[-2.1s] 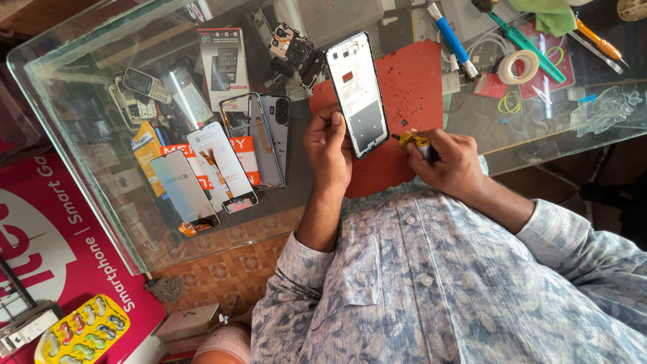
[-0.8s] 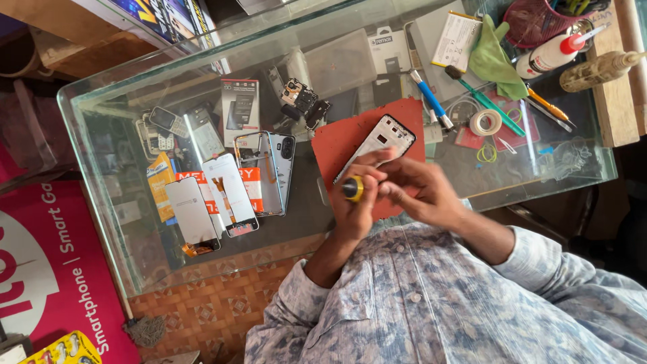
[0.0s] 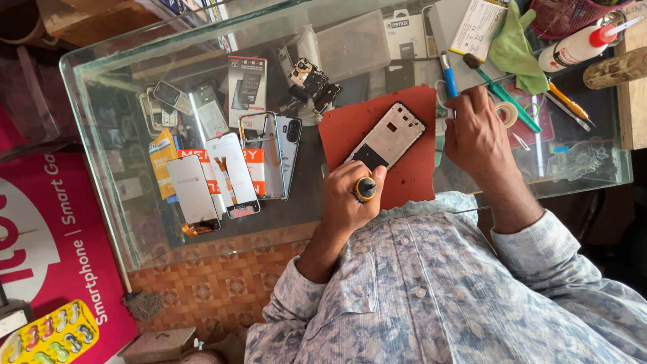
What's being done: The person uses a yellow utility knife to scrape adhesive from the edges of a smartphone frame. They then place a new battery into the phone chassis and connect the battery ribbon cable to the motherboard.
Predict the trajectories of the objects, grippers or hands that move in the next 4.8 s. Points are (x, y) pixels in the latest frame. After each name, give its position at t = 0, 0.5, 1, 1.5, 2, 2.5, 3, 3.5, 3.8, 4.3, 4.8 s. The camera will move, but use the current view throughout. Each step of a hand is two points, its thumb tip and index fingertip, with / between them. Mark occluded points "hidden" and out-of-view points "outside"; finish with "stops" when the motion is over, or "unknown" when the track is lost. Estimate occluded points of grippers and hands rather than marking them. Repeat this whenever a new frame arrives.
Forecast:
smartphone frame (chassis): (386, 141) (386, 141) (386, 141) (386, 141) (386, 141) (386, 141) (386, 141) (386, 141) (386, 141) (383, 143) (366, 147)
yellow and black scraping tool: (365, 188) (387, 197) (390, 203) (392, 200) (400, 196) (409, 197) (427, 121) (474, 92) (503, 75) stops
replacement display with orange ribbon cable and printed film: (233, 175) (233, 175) (233, 175) (233, 175) (233, 175) (233, 175) (233, 175) (233, 175) (230, 163) (224, 170) (394, 146)
left hand: (383, 167)/(361, 188) (399, 177)/(377, 195) (401, 186)/(381, 196) (396, 185)/(380, 193) (400, 191)/(390, 187) (407, 191)/(396, 188) (356, 180)/(316, 152) (240, 201)/(218, 210) (235, 201)/(215, 209) (230, 207)/(225, 206) (361, 193)/(364, 171)
right hand: (450, 123)/(450, 107) (438, 196)/(443, 189) (427, 205)/(427, 195) (415, 207)/(418, 197) (406, 195)/(421, 194) (419, 186)/(427, 190) (442, 136)/(451, 119) (460, 105)/(472, 83) (418, 159)/(415, 93) (405, 161)/(407, 90) (423, 207)/(393, 128)

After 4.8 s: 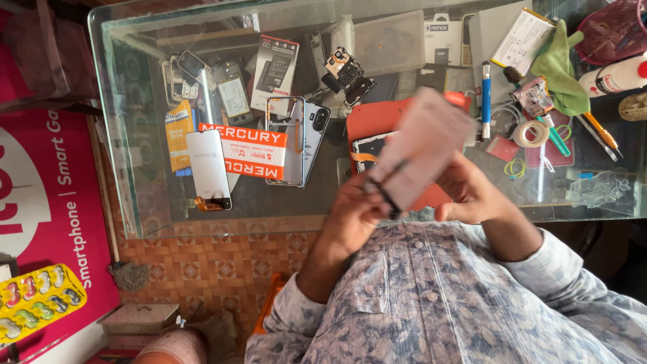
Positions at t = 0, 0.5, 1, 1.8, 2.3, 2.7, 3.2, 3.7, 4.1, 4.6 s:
smartphone frame (chassis): (384, 151) (384, 151) (384, 151) (409, 146) (420, 138) (429, 139) (415, 150) (419, 158) (423, 171) (430, 176)
replacement display with orange ribbon cable and printed film: (420, 152) (526, 131) (509, 130) (515, 130) (531, 124) (528, 123) (462, 153) (454, 165) (439, 171) (434, 173)
left hand: (376, 194)/(381, 173) (347, 166)/(337, 150) (347, 165)/(335, 149) (351, 161)/(342, 145) (385, 177)/(365, 122) (402, 173)/(373, 114) (384, 171)/(360, 115) (389, 180)/(369, 119) (408, 199)/(393, 129) (410, 203)/(397, 132)
right hand: (443, 216)/(421, 133) (498, 185)/(490, 113) (475, 184)/(507, 115) (511, 160)/(487, 124) (504, 171)/(512, 116) (501, 177)/(520, 110) (466, 201)/(472, 134) (459, 212)/(458, 144) (447, 219)/(449, 144) (444, 222)/(446, 148)

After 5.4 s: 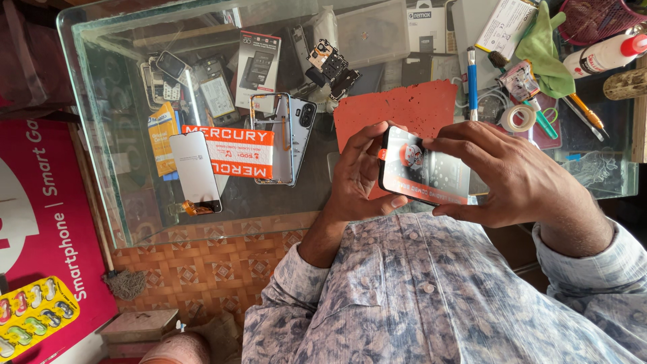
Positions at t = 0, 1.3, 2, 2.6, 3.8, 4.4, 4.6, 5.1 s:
smartphone frame (chassis): (421, 169) (431, 185) (393, 166) (397, 167) (391, 163) (397, 163) stops
replacement display with orange ribbon cable and printed film: (425, 166) (434, 184) (393, 162) (397, 164) (391, 160) (397, 155) (399, 153) (400, 164)
left hand: (403, 199)/(383, 127) (411, 227)/(398, 140) (343, 151)/(373, 113) (338, 149)/(374, 115) (336, 147)/(369, 115) (361, 156)/(354, 116) (363, 161)/(354, 108) (360, 156)/(338, 111)
right hand: (438, 216)/(428, 142) (446, 232)/(427, 176) (434, 227)/(442, 196) (439, 221)/(451, 177) (441, 190)/(452, 182) (444, 195)/(439, 177) (449, 191)/(440, 178) (447, 201)/(447, 178)

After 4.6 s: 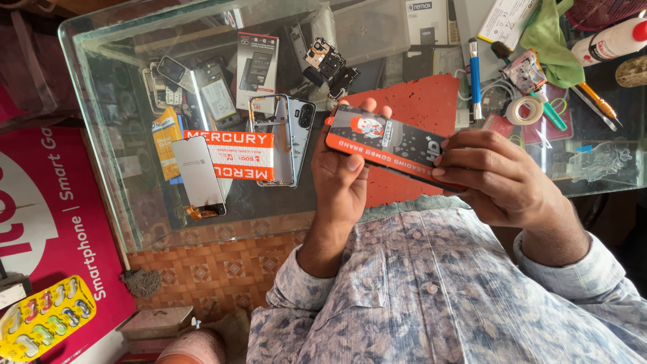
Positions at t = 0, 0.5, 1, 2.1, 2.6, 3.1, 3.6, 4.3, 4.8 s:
smartphone frame (chassis): (394, 155) (395, 155) (402, 160) (426, 99) (401, 130) (400, 127) (401, 126) (396, 127) (396, 128)
replacement display with orange ribbon cable and printed film: (394, 148) (395, 159) (400, 166) hidden hidden hidden hidden hidden hidden
left hand: (357, 157)/(347, 104) (354, 152)/(331, 108) (364, 171)/(343, 137) (335, 129)/(328, 110) (386, 162)/(366, 122) (377, 158)/(370, 129) (376, 155)/(369, 133) (368, 152)/(367, 132) (375, 144)/(370, 148)
right hand: (448, 184)/(436, 171) (446, 194)/(443, 171) (435, 169)/(448, 151) (455, 119)/(464, 115) (426, 145)/(427, 141) (427, 150)/(420, 142) (434, 142)/(436, 91) (384, 147)/(385, 136) (388, 151)/(387, 137)

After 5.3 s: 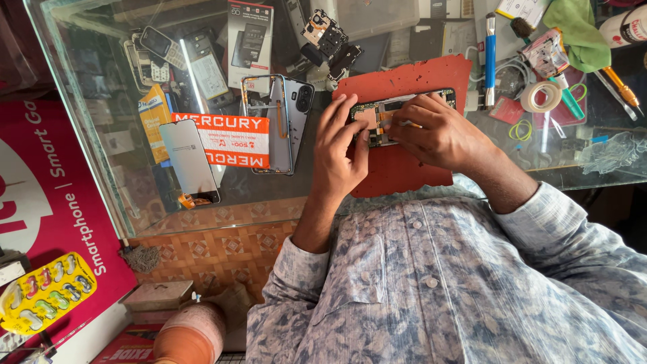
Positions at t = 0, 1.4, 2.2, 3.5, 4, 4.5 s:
left hand: (365, 131)/(364, 127) (375, 129)/(360, 100) (383, 152)/(375, 130) (376, 145)/(376, 128) (382, 147)/(375, 132) (381, 136)/(374, 133)
right hand: (399, 142)/(390, 133) (399, 142)/(385, 133) (435, 146)/(430, 122) (397, 156)/(395, 141) (420, 150)/(422, 127) (420, 152)/(427, 127)

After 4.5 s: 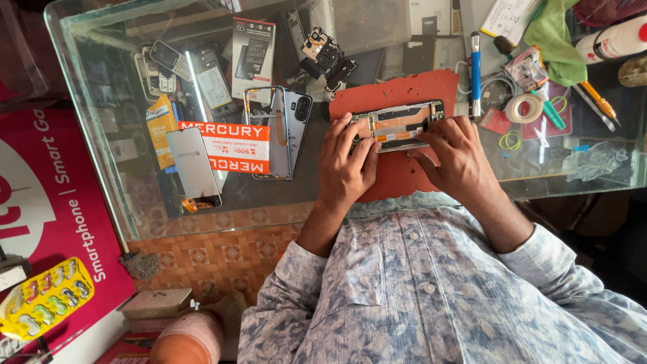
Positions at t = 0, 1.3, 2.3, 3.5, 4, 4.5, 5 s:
smartphone frame (chassis): (395, 126) (394, 129) (395, 130) (402, 127) (401, 135) (395, 139) (393, 137)
white phone battery: (508, 17) (508, 17) (508, 17) outside (426, 111) (410, 136) (407, 134)
left hand: (376, 144)/(369, 141) (372, 147)/(365, 142) (391, 155)/(373, 128) (393, 147)/(378, 125) (372, 124)/(375, 105) (380, 118)/(380, 110) (378, 108)/(380, 106)
right hand: (413, 160)/(419, 136) (420, 155)/(414, 148) (503, 62)/(515, 58) (523, 6)/outside (439, 110)/(437, 93) (422, 129)/(418, 115) (418, 129)/(414, 112)

